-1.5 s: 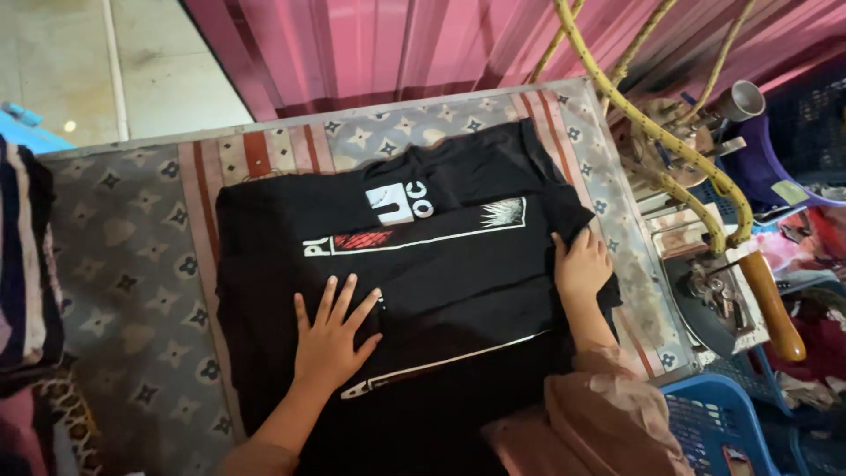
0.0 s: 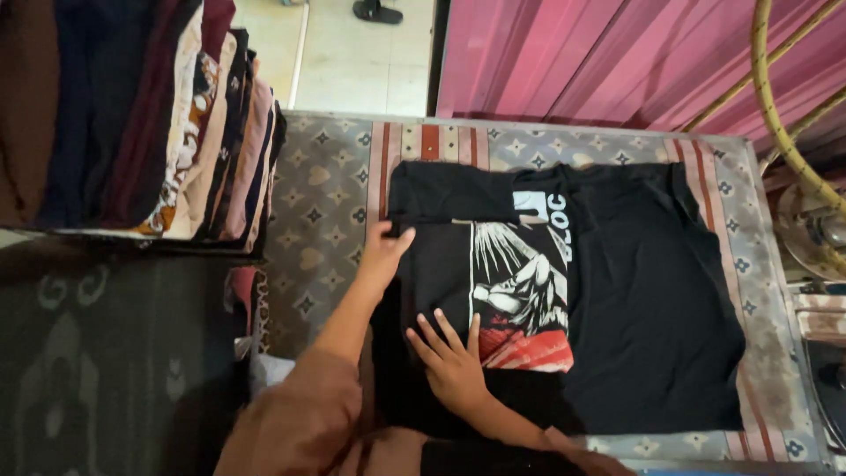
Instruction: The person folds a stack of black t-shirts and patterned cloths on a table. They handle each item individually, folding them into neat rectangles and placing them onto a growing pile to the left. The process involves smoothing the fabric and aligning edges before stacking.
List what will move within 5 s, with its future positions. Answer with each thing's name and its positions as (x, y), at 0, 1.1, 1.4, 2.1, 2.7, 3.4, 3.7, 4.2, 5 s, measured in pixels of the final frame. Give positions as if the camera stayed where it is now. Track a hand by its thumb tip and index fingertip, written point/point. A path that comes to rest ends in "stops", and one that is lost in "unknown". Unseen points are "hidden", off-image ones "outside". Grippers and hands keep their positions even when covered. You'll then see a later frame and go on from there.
black t-shirt with red and white graphic: (484, 295) (477, 300) (459, 329) (421, 335) (418, 345) (426, 336) (429, 338) (415, 349) (18, 435)
left hand: (411, 238)/(396, 229) (394, 231)/(399, 222) (404, 155)/(413, 161) (401, 406)/(352, 387) (413, 433)/(361, 403) (328, 337)/(320, 335) (336, 345)/(320, 343) (390, 414)/(365, 369) outside
right hand: (427, 361)/(409, 332) (414, 372)/(403, 336) (528, 372)/(514, 329) (512, 312)/(510, 299) (520, 305)/(516, 291) (458, 221)/(466, 220) (451, 228)/(466, 226) (487, 286)/(482, 275) (179, 360)/(189, 343)

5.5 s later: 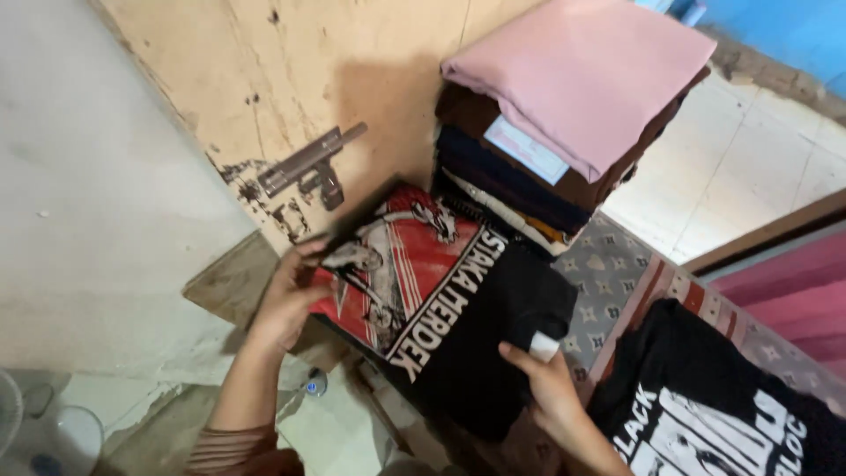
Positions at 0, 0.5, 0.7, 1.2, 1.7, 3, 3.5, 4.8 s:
black t-shirt with red and white graphic: (443, 304) (449, 287) (456, 281) (439, 288) (479, 266) stops
black t-shirt with white BLACK BLOC print: (727, 423) (727, 423) (727, 423) (727, 423) (727, 423) outside outside outside
left hand: (331, 292)/(324, 246) (336, 267)/(328, 272) (351, 259)/(340, 259) (418, 249)/(418, 213) (503, 348)/(506, 335) (606, 329)/(610, 295) (662, 270)/(651, 267) (560, 452)/(524, 424)
right hand: (504, 347)/(514, 330) (545, 291)/(538, 289) (550, 285)/(543, 285) (502, 343)/(523, 325) outside outside outside outside

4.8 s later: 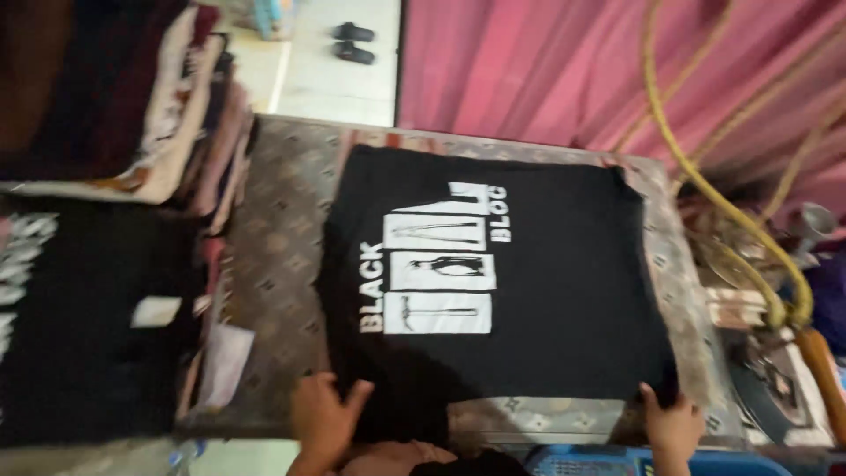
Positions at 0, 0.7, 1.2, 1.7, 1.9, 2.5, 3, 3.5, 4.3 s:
black t-shirt with white BLACK BLOC print: (492, 280) (496, 287) (500, 283) (496, 267) (490, 261) (490, 261) (483, 275) (491, 263) (499, 283)
left hand: (363, 379)/(329, 380) (358, 449)/(366, 441) (375, 340)/(384, 343) (354, 344)/(333, 341) (339, 338)/(329, 346) (352, 325)/(338, 323) (358, 302)/(352, 302) (380, 318)/(375, 288) (386, 206)/(395, 198)
right hand: (643, 384)/(678, 383) (703, 404)/(702, 392) (706, 380)/(703, 362) (679, 327)/(683, 319) (680, 316)/(677, 310) (669, 314)/(690, 306) (613, 338)/(618, 339) (625, 339)/(630, 315) (635, 237)/(629, 226)

